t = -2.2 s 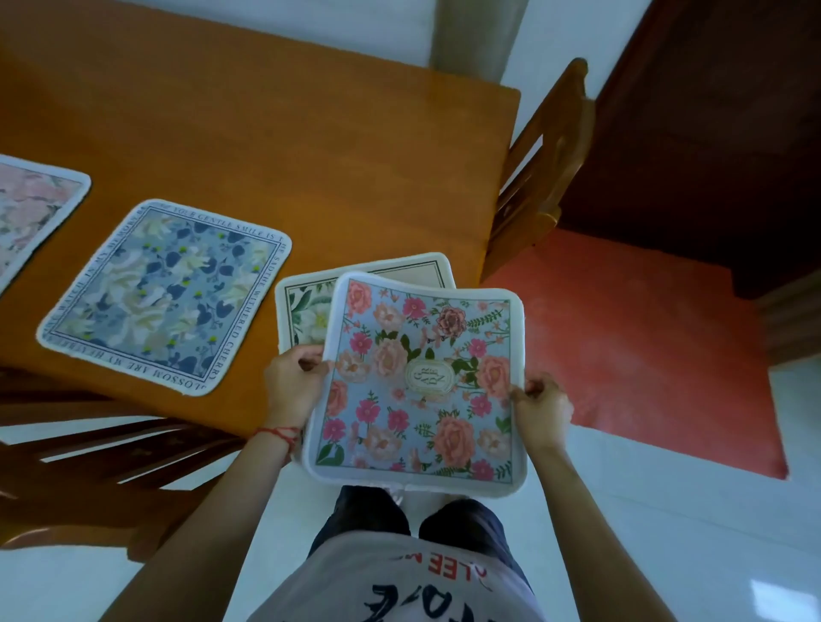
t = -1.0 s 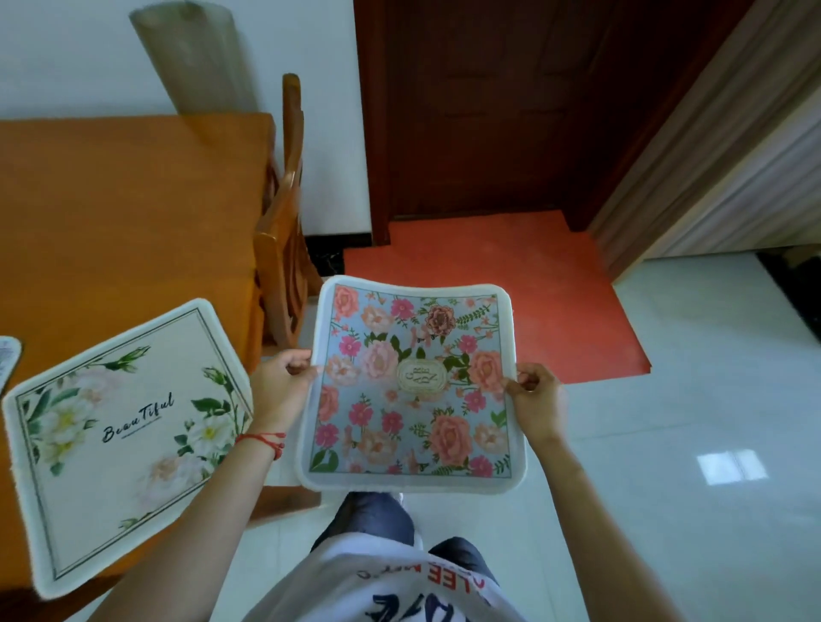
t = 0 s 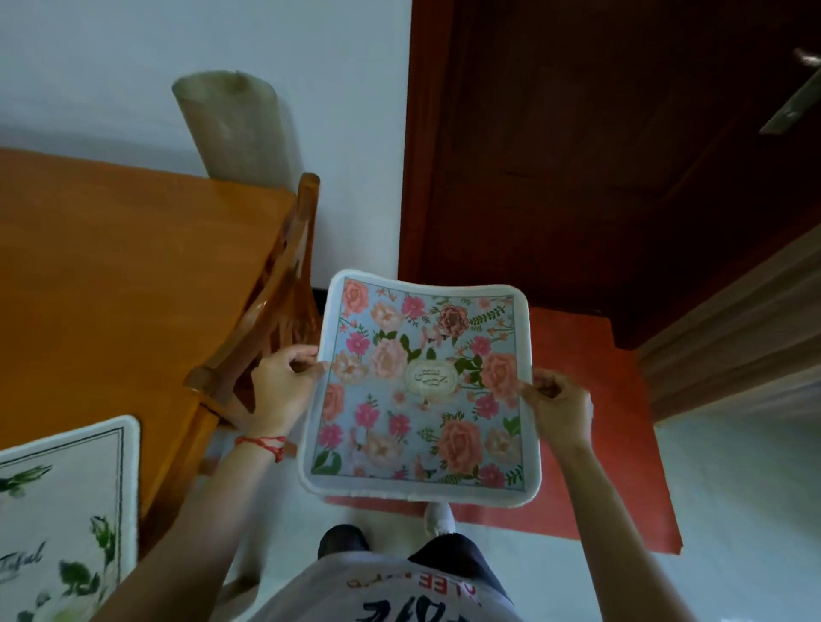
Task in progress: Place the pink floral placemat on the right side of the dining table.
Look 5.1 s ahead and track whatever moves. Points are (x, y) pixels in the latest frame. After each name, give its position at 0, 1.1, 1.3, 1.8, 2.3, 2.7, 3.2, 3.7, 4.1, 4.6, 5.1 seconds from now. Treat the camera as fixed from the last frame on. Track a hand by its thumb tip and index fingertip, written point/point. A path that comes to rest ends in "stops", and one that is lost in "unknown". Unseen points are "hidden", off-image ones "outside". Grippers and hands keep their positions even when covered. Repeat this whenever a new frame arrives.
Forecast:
light blue placemat with pink roses: (423, 383) (371, 256) (327, 238) (212, 223) (150, 226) (141, 245) (128, 270) (133, 285) (134, 287) (139, 282) (143, 281)
left hand: (324, 359)/(320, 348) (254, 266)/(250, 267) (209, 249)/(205, 249) (84, 262)/(77, 264) (50, 288)/(40, 297) (54, 307)/(43, 321) (56, 329)/(48, 344) (67, 347)/(62, 359) (67, 352)/(60, 363) (77, 345)/(71, 354) (82, 344)/(74, 356)
right hand: (520, 382)/(521, 369) (451, 218)/(454, 208) (405, 196)/(408, 187) (285, 165)/(283, 155) (193, 158)/(191, 154) (175, 183)/(173, 179) (164, 211)/(162, 208) (165, 228)/(165, 224) (167, 230)/(168, 228) (173, 226)/(173, 222) (177, 226)/(177, 223)

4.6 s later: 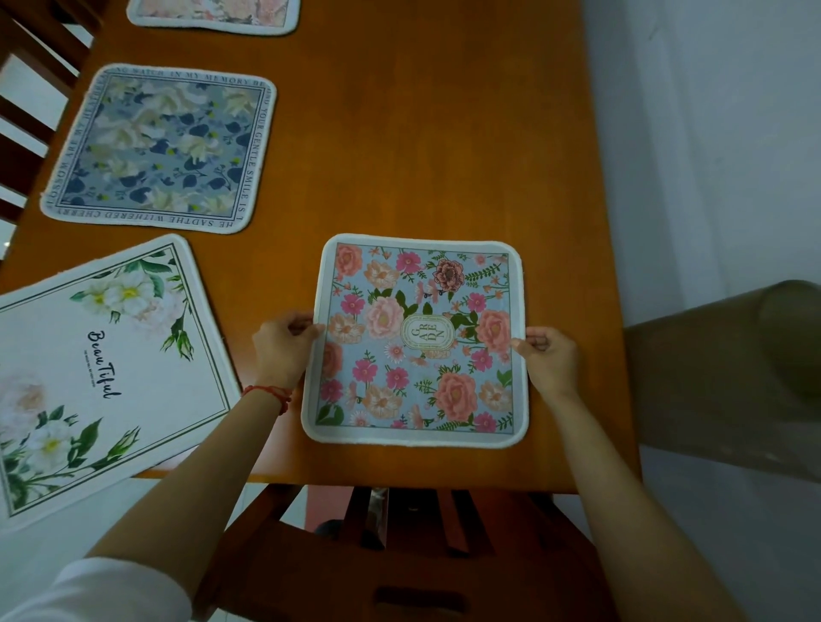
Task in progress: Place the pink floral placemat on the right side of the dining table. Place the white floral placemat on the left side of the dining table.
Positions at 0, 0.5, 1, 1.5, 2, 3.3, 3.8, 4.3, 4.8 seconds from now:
left hand: (318, 321)/(313, 313) (320, 325)/(312, 317) (318, 323)/(311, 316) (319, 324)/(312, 317) (318, 331)/(315, 322) (171, 498)/(163, 460) outside outside outside
right hand: (514, 340)/(523, 332) (515, 344)/(525, 336) (515, 343)/(525, 335) (515, 344)/(525, 337) (521, 354)/(532, 342) (335, 440)/(345, 389) (96, 516)/(123, 452) outside/(25, 448) outside/(45, 351)

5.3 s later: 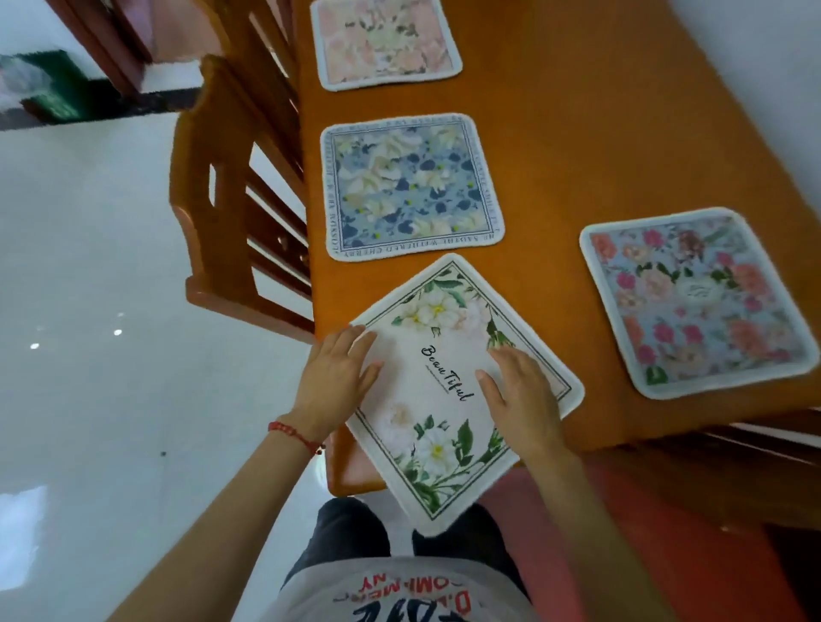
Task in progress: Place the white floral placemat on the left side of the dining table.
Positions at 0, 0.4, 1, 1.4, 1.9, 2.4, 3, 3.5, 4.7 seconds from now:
white floral placemat with 'Beautiful' lettering: (444, 376) (444, 376) (444, 376) (443, 376) (456, 401) (462, 421) (444, 424) (419, 434) (146, 613)
left hand: (378, 362)/(366, 345) (364, 341)/(364, 318) (381, 314)/(382, 290) (387, 312)/(393, 302) (394, 332)/(399, 321) (405, 355)/(405, 350) (376, 364)/(373, 362) (331, 399)/(323, 403) outside
right hand: (474, 366)/(489, 352) (483, 417)/(500, 413) (511, 436)/(525, 434) (509, 444)/(523, 438) (525, 475)/(535, 469) (536, 495)/(543, 493) (530, 489)/(538, 482) (518, 470)/(525, 459) (244, 539)/(245, 520)

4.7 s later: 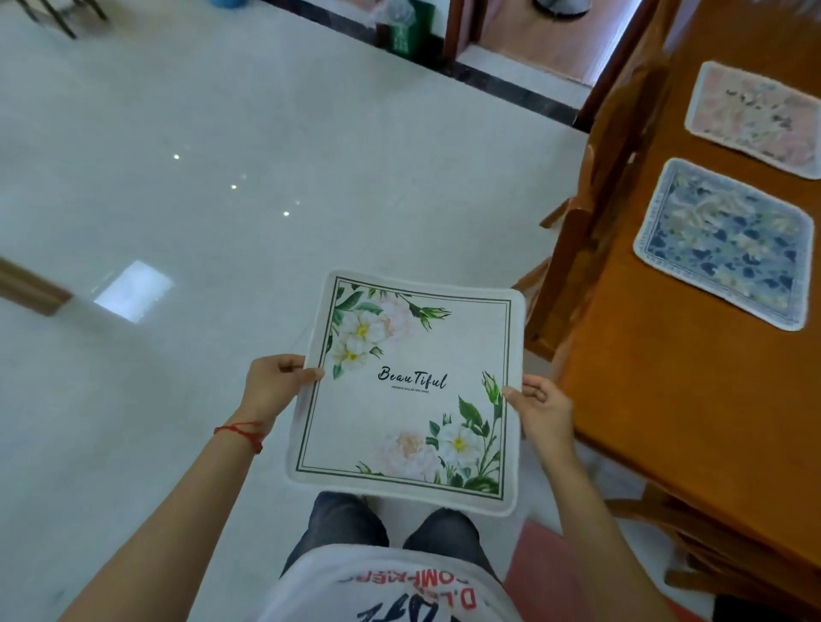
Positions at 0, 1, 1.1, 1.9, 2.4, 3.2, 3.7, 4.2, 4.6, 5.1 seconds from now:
white floral placemat with 'Beautiful' lettering: (412, 385) (383, 215) (391, 193) (429, 57) (495, 11) outside outside outside outside outside
left hand: (325, 372)/(318, 373) (315, 200)/(302, 200) (326, 177)/(313, 176) (379, 36)/(367, 29) outside outside outside outside outside outside
right hand: (504, 389)/(510, 377) (453, 217)/(463, 214) (460, 197)/(470, 197) (485, 71)/(491, 72) (545, 23)/(552, 29) outside outside outside outside outside

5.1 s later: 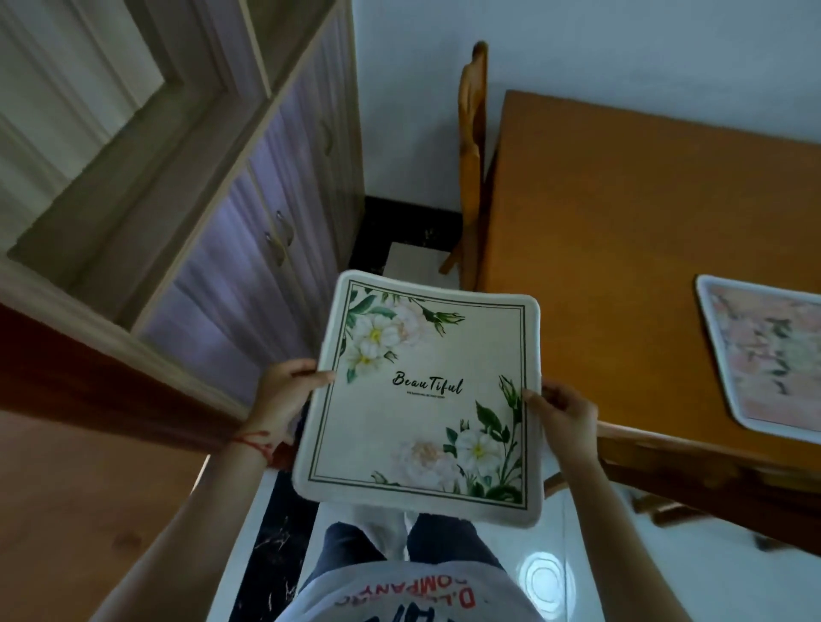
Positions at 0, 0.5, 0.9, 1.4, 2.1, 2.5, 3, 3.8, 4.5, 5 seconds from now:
white floral placemat with 'Beautiful' lettering: (427, 389) (490, 316) (534, 288) (552, 251) (597, 226) (594, 198) (583, 173) (579, 158) (575, 166) (574, 167)
left hand: (335, 375)/(333, 374) (415, 286)/(416, 279) (470, 248)/(474, 241) (519, 199)/(523, 194) (576, 174)/(577, 174) (583, 149)/(584, 151) (583, 129)/(585, 131) (581, 121)/(583, 124) (575, 131)/(578, 132) (575, 128)/(578, 130)
right hand: (525, 391)/(527, 387) (580, 339)/(581, 335) (615, 328)/(620, 322) (611, 310)/(621, 310) (642, 281)/(650, 286) (623, 248)/(633, 251) (598, 217)/(606, 222) (590, 192)/(597, 202) (585, 199)/(591, 209) (582, 205)/(587, 217)

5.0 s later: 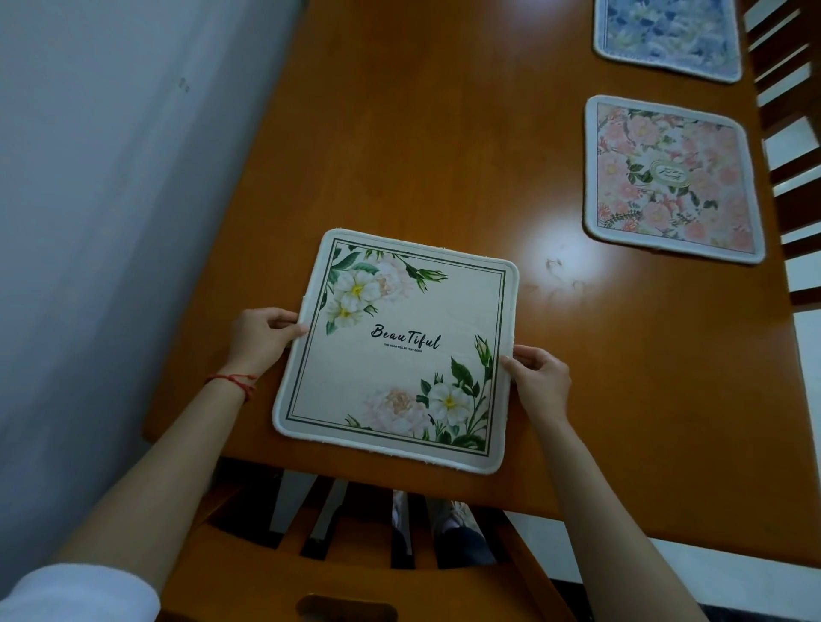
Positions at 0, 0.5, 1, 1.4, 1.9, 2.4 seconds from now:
left hand: (307, 323)/(298, 313) (309, 330)/(299, 319) (307, 325)/(297, 315) (306, 325)/(296, 314) (306, 325)/(295, 314) (309, 353)/(294, 339)
right hand: (502, 355)/(510, 345) (504, 357)/(511, 348) (502, 356)/(507, 349) (502, 356)/(506, 348) (503, 356)/(508, 349) (501, 345)/(506, 329)

